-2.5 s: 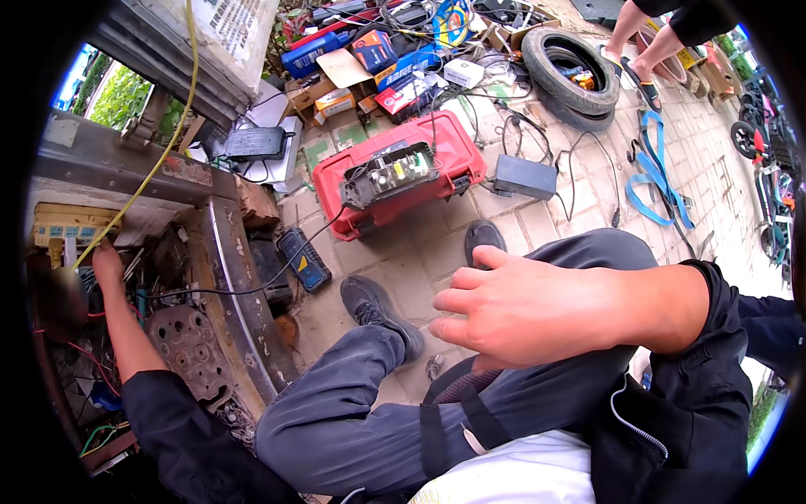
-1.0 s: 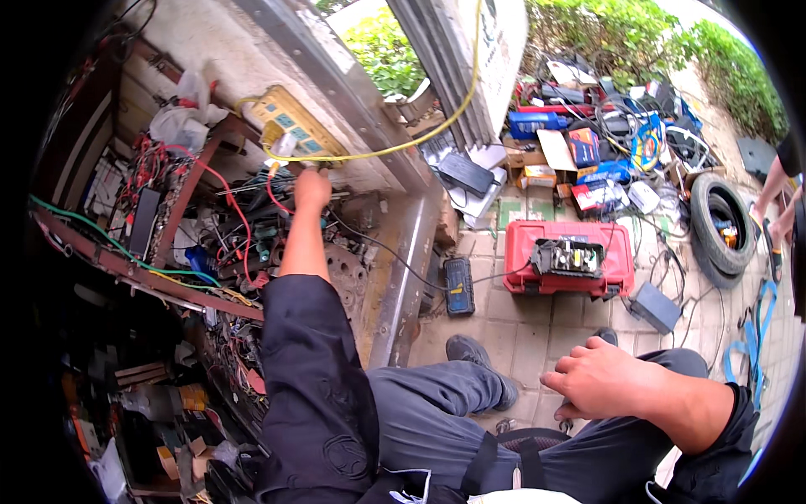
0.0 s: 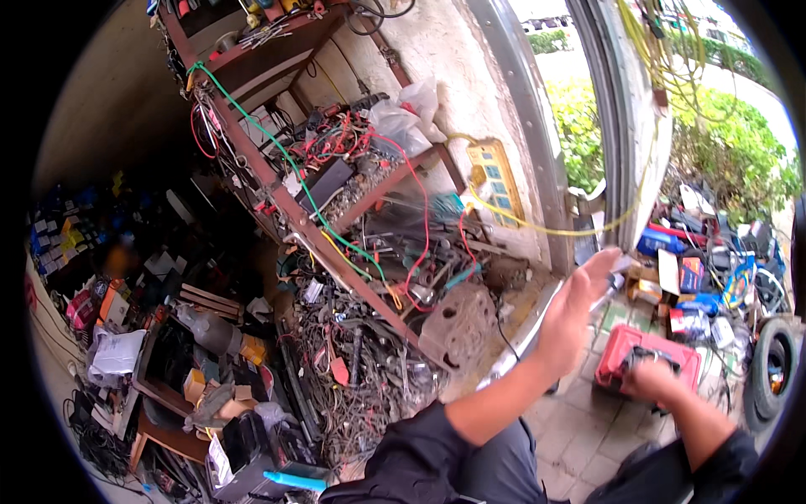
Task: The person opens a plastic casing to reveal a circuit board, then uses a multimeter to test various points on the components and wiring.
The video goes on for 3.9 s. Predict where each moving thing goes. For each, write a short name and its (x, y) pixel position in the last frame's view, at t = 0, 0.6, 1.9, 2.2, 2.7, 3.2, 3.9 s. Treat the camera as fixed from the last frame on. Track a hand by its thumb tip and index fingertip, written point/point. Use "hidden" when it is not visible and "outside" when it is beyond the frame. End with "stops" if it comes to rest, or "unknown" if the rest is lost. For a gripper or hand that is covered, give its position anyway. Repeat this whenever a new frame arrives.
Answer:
teal digital multimeter: hidden hidden hidden hidden (223, 322) (626, 340) (633, 374)
left hand: (573, 269)/(611, 254) (614, 376)/(601, 386) (200, 187)/(198, 192) (171, 163)/(168, 165) (205, 346)/(204, 355) (628, 350)/(619, 350) (625, 386)/(625, 375)
right hand: (623, 390)/(630, 384) (609, 442)/(618, 431) (521, 219)/(516, 240) (526, 233)/(521, 256) (555, 285)/(550, 310) (653, 330)/(641, 341) (788, 308)/(779, 313)

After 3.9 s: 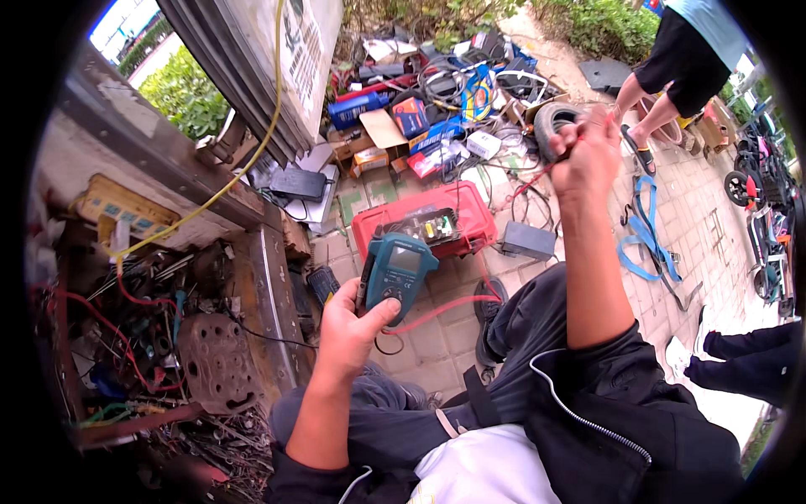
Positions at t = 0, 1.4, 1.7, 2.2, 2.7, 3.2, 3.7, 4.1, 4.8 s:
teal digital multimeter: (397, 277) (308, 239) (356, 233) (341, 243) (358, 234) (369, 229) stops
red test probe: (554, 161) (569, 190) (491, 249) (487, 241) (516, 236) (500, 216) (497, 263) (506, 252) (486, 265)
black test probe: hidden (547, 193) (518, 214) (476, 244) (503, 248) hidden hidden hidden hidden
left hand: (396, 302)/(388, 284) (313, 250)/(315, 248) (361, 245)/(356, 239) (342, 251)/(342, 251) (357, 245)/(348, 246) (437, 284)/(439, 280) (437, 293)/(439, 288) (449, 295)/(451, 290) (460, 289)/(470, 263)
right hand: (591, 103)/(575, 111) (547, 194)/(557, 202) (481, 267)/(476, 240) (478, 251)/(476, 236) (500, 237)/(494, 241) (497, 232)/(499, 232) (497, 277)/(496, 275) (507, 257)/(502, 254) (471, 274)/(463, 276)

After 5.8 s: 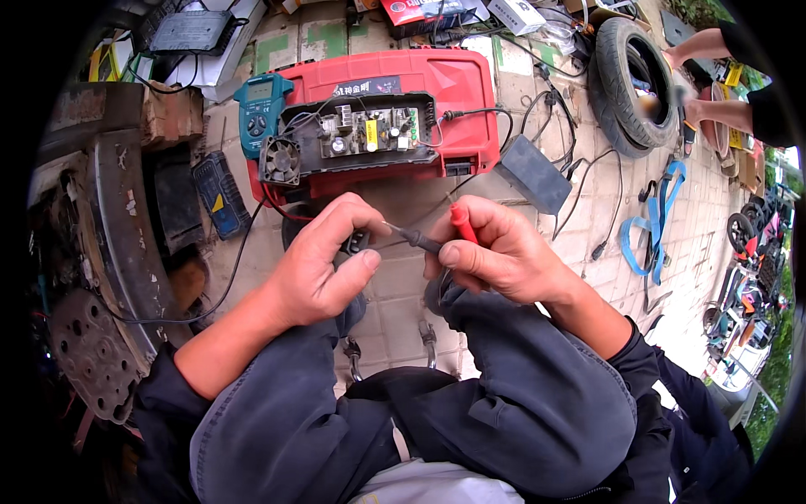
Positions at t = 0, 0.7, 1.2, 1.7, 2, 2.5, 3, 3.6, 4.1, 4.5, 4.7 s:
red test probe: (462, 223) (416, 223) (405, 228) (409, 235) (452, 208) (478, 257) (472, 261) (474, 240) stops
black test probe: (419, 239) (401, 221) (399, 214) (398, 206) (397, 200) (436, 297) (439, 279) (443, 248) stops
black charger output plug: (354, 239) (358, 236) (351, 234) (356, 222) (360, 220) (352, 227) (362, 239) (366, 241) hidden hidden hidden
left hand: (375, 262)/(384, 227) (388, 241)/(398, 210) (389, 227)/(384, 224) (391, 211)/(388, 207) (383, 239)/(374, 179) (364, 256)/(378, 203) (370, 257)/(388, 229) (382, 252)/(398, 234) (387, 254)/(405, 232) stops
right hand: (439, 253)/(435, 246) (420, 233)/(426, 230) (409, 240)/(425, 238) (368, 261)/(388, 253) (412, 229)/(413, 218) (429, 297)/(407, 262) (422, 294)/(407, 256) (423, 267)/(411, 240) (418, 276)/(409, 237) stops

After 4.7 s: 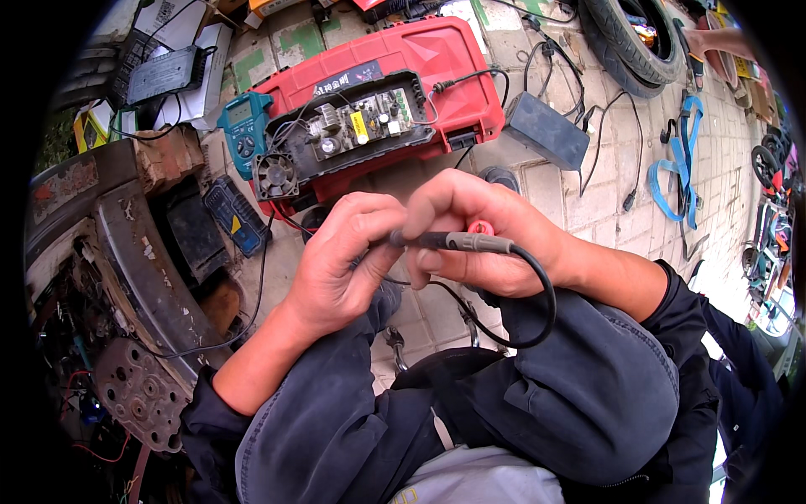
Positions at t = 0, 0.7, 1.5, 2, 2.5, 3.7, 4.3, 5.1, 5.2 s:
red test probe: (480, 228) (508, 127) (497, 95) (433, 106) (453, 127) (437, 77) (416, 74) (412, 81) (419, 82)
black test probe: (448, 241) (391, 221) (418, 219) (417, 215) (415, 221) (440, 197) (434, 189) stops
left hand: (398, 248)/(410, 223) (379, 234)/(388, 214) (361, 216)/(379, 195) (359, 216)/(380, 195) (363, 221)/(378, 200) (370, 198)/(387, 179) (368, 192)/(385, 173) stops
right hand: (422, 269)/(410, 231) (496, 152)/(481, 81) (476, 89)/(455, 87) (447, 134)/(428, 124) (451, 118)/(442, 106) (414, 89)/(427, 99) (402, 92)/(408, 90) (404, 106)/(408, 101) (409, 105)/(411, 99)

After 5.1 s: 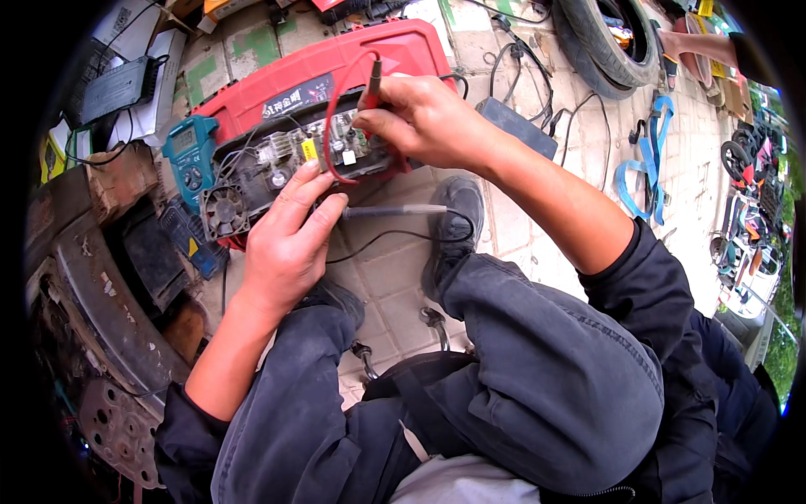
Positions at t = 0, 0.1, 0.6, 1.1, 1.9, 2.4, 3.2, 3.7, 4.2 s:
red test probe: (370, 93) (377, 95) (382, 92) (397, 102) (410, 121) (415, 119) (423, 125) (414, 135) (408, 143)
right hand: (361, 122)/(365, 116) (365, 122)/(368, 114) (365, 117)/(370, 115) (377, 123)/(378, 121) (389, 133)/(387, 134) (398, 124)/(392, 129) (397, 133)/(397, 132) (390, 147)/(392, 141) (381, 153)/(385, 144)

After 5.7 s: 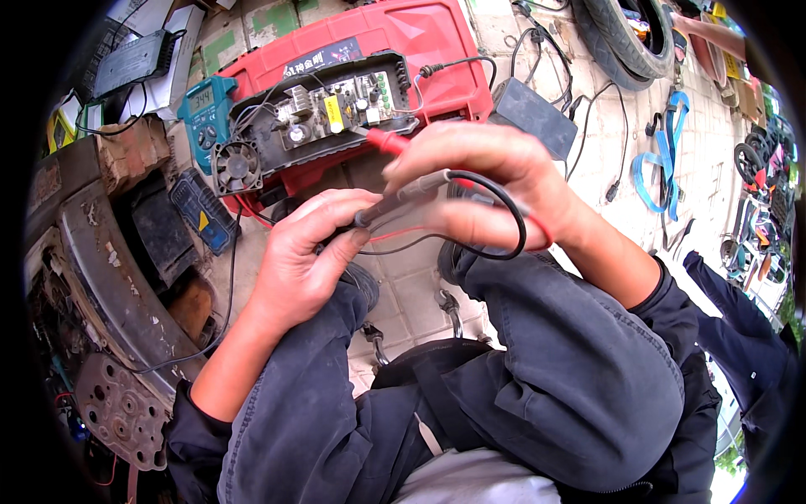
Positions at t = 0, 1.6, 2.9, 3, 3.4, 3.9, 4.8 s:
red test probe: (393, 145) (443, 162) (431, 70) (425, 69) (406, 67) (403, 70) (424, 72)
black test probe: (401, 199) (424, 169) (393, 167) (391, 168) (382, 160) (376, 149) (375, 141)
black charger output plug: (343, 231) (363, 232) (331, 204) (332, 204) hidden hidden hidden
left hand: (366, 237)/(378, 210) (385, 250)/(383, 188) (363, 195)/(333, 127) (365, 194)/(335, 127) (356, 187)/(341, 125) (348, 182)/(343, 129) (343, 180)/(341, 129)
right hand: (419, 207)/(402, 175) (408, 201)/(406, 185) (408, 77)/(411, 90) (403, 73)/(409, 85) (388, 88)/(398, 87) (389, 90)/(393, 86) (400, 92)/(404, 88)

